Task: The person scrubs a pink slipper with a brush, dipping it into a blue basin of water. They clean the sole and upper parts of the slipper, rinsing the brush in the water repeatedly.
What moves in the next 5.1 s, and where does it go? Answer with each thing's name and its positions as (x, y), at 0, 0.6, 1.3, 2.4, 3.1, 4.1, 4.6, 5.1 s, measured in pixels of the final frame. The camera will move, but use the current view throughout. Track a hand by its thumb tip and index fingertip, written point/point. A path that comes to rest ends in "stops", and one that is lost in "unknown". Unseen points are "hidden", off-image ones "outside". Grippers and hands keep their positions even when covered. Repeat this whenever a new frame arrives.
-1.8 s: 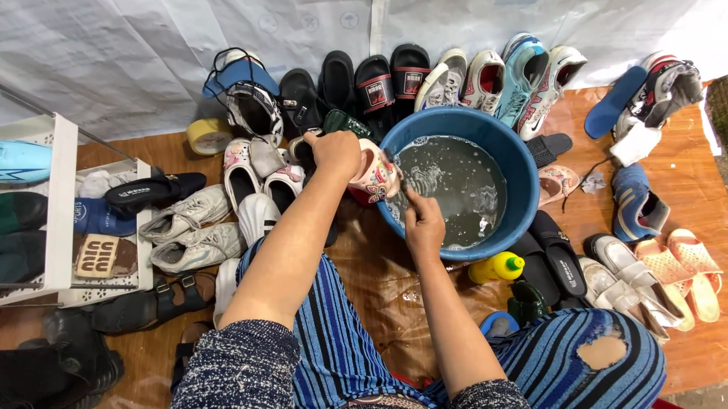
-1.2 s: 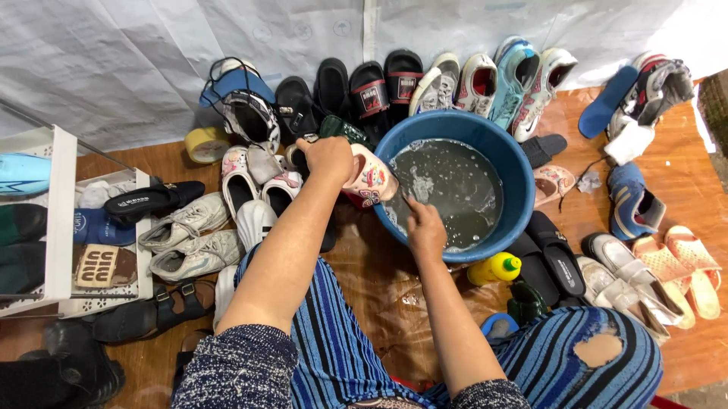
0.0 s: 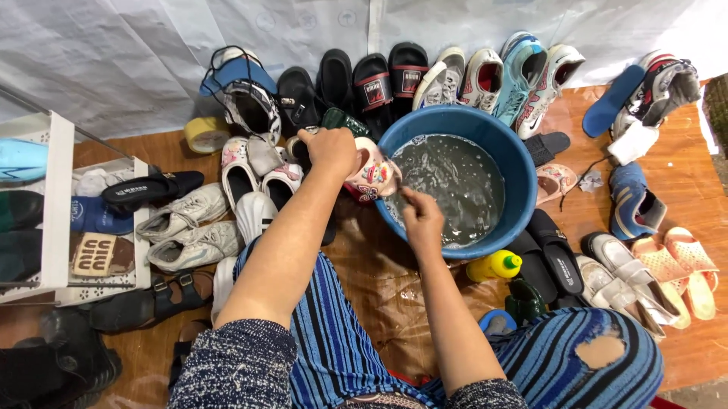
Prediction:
thin dark scrubbing brush: (399, 183) (399, 185) (411, 186) (399, 184) (409, 189) (404, 188) (398, 188) (428, 220)
left hand: (350, 156)/(344, 146) (343, 155)/(344, 145) (338, 162)/(342, 149) (341, 163)/(341, 153) (334, 168)/(338, 160) (332, 158)/(336, 159) (334, 155)/(337, 158) (344, 163)/(339, 155)
right hand: (408, 208)/(404, 191) (409, 216)/(406, 200) (417, 211)/(416, 198) (408, 214)/(405, 198) (424, 210)/(418, 195) (429, 212)/(420, 198) (422, 214)/(414, 201) (436, 238)/(433, 225)

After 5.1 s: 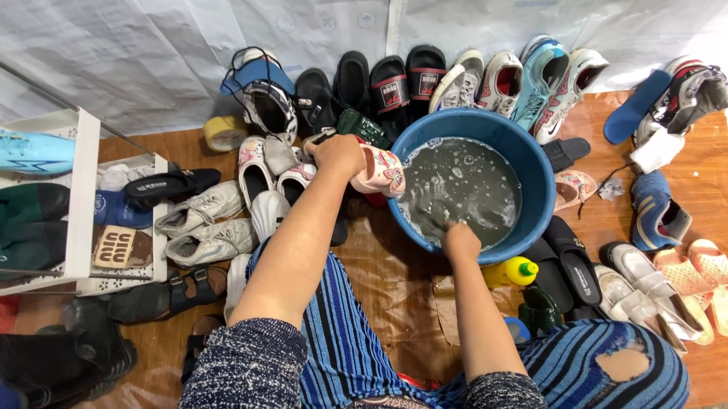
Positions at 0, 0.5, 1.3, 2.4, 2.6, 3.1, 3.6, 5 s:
thin dark scrubbing brush: (437, 222) (419, 190) (414, 187) (429, 181) (401, 188) (400, 184) (418, 189) (421, 191)
left hand: (355, 162)/(351, 154) (355, 157)/(352, 158) (344, 162)/(351, 149) (346, 151)/(350, 153) (347, 150)/(350, 155) (344, 150)/(347, 155) (344, 161)/(349, 158) (347, 153)/(351, 153)
right hand: (445, 239)/(442, 226) (433, 220)/(431, 206) (432, 215)/(427, 201) (442, 208)/(440, 195) (415, 209)/(409, 196) (417, 211)/(413, 199) (430, 213)/(428, 202) (432, 212)/(429, 204)

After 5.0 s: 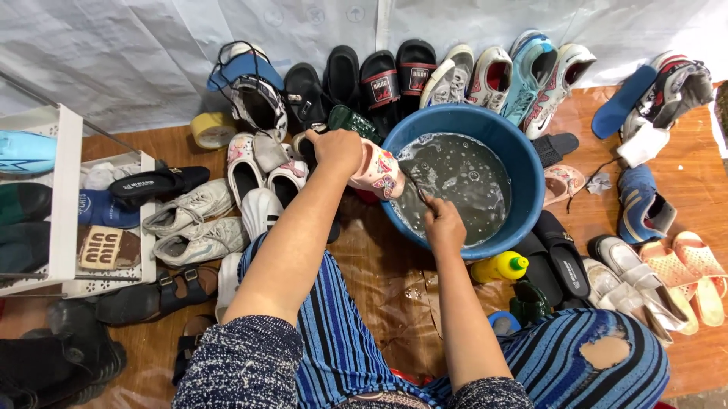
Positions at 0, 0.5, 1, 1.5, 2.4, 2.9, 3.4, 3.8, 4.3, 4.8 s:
pink patterned slipper: (374, 168) (375, 169) (379, 170) (383, 171) (386, 177) (384, 175) (391, 177) (391, 171) (400, 168) (398, 180)
thin dark scrubbing brush: (419, 190) (437, 204) (426, 182) (409, 183) (412, 191) (406, 204) (417, 203) (445, 207) (430, 173) (420, 184)
left hand: (345, 152)/(349, 152) (346, 150)/(351, 152) (354, 150)/(351, 143) (363, 155)/(358, 153) (373, 160)/(368, 150) (363, 155)/(364, 138) (366, 169)/(378, 167) (372, 158)/(387, 154) (395, 161)/(394, 159) (390, 151)/(389, 155)
right hand: (429, 211)/(427, 203) (446, 218)/(441, 207) (433, 216)/(431, 199) (422, 212)/(417, 198) (421, 211)/(417, 198) (413, 220)/(409, 206) (422, 218)/(418, 204) (456, 225)/(454, 216) (443, 202)/(440, 186) (438, 214)/(431, 201)

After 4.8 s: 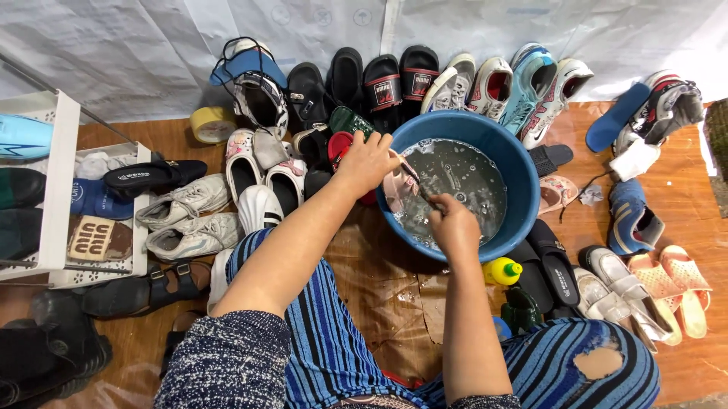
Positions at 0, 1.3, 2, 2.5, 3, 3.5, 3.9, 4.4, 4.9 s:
pink patterned slipper: (397, 181) (389, 172) (386, 169) (388, 177) (401, 182) (397, 178) (382, 172) (381, 171) (376, 174)
thin dark scrubbing brush: (419, 185) (432, 203) (402, 173) (408, 175) (414, 189) (408, 184) (418, 197) (419, 194) (448, 226)
left hand: (390, 152)/(389, 155) (369, 175)/(376, 160) (375, 175)/(376, 160) (386, 176)/(383, 159) (390, 187)/(395, 170) (377, 181)/(381, 169) (360, 179)/(367, 166) (352, 178)/(358, 166) (339, 180)/(346, 170)
right hand: (436, 215)/(429, 202) (443, 226)/(436, 213) (419, 210)/(412, 188) (427, 209)/(420, 194) (432, 217)/(430, 204) (425, 213)/(423, 199) (431, 224)/(428, 211) (427, 219)/(426, 208) (460, 234)/(458, 235)

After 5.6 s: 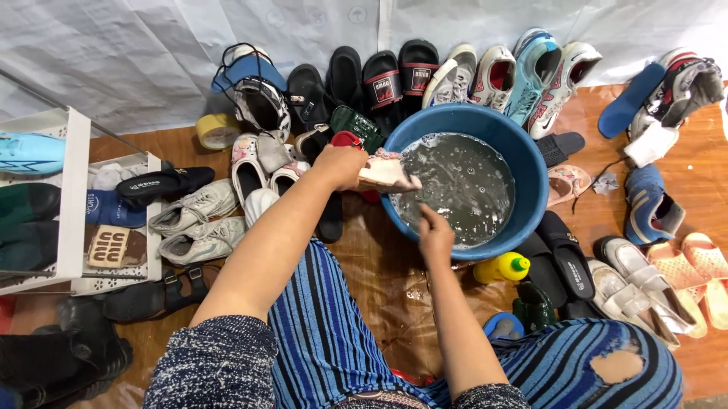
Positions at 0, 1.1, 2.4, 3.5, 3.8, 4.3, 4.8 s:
thin dark scrubbing brush: (412, 191) (403, 186) (435, 189) (439, 225) (431, 182) (412, 183) (406, 179)
left hand: (354, 181)/(362, 169) (364, 165)/(366, 172) stops
right hand: (423, 222)/(422, 206) (417, 214)/(414, 201) (439, 211)/(441, 197) (457, 236)/(455, 237) (438, 213)/(439, 198) (420, 210)/(418, 188) (418, 209)/(414, 188)

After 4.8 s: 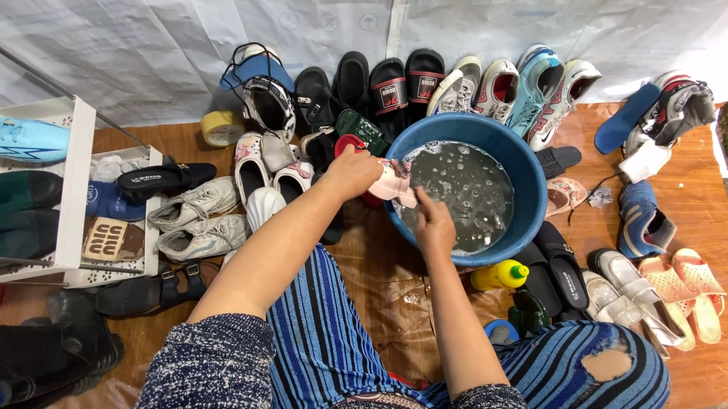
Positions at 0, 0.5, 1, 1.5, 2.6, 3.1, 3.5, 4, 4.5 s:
pink patterned slipper: (391, 182) (386, 179) (384, 178) (390, 182) (382, 172) (379, 171) (386, 174) (375, 173) (375, 168)
thin dark scrubbing brush: (411, 182) (400, 178) (406, 184) (416, 186) (388, 186) (414, 194) (414, 194) (403, 197) (424, 212)
left hand: (376, 168)/(373, 171) (372, 166)/(370, 172) (367, 168)/(367, 174) (371, 167)/(370, 174) (353, 177)/(360, 170) (346, 187)/(353, 170) (353, 179)/(362, 172) (365, 165)/(359, 154) (360, 167)/(358, 155)
right hand: (422, 212)/(419, 191) (413, 214)/(409, 194) (422, 216)/(416, 197) (423, 215)/(424, 194) (401, 218)/(397, 198) (423, 223)/(421, 204) (419, 224)/(418, 202) (412, 226)/(409, 207) (439, 228)/(431, 217)

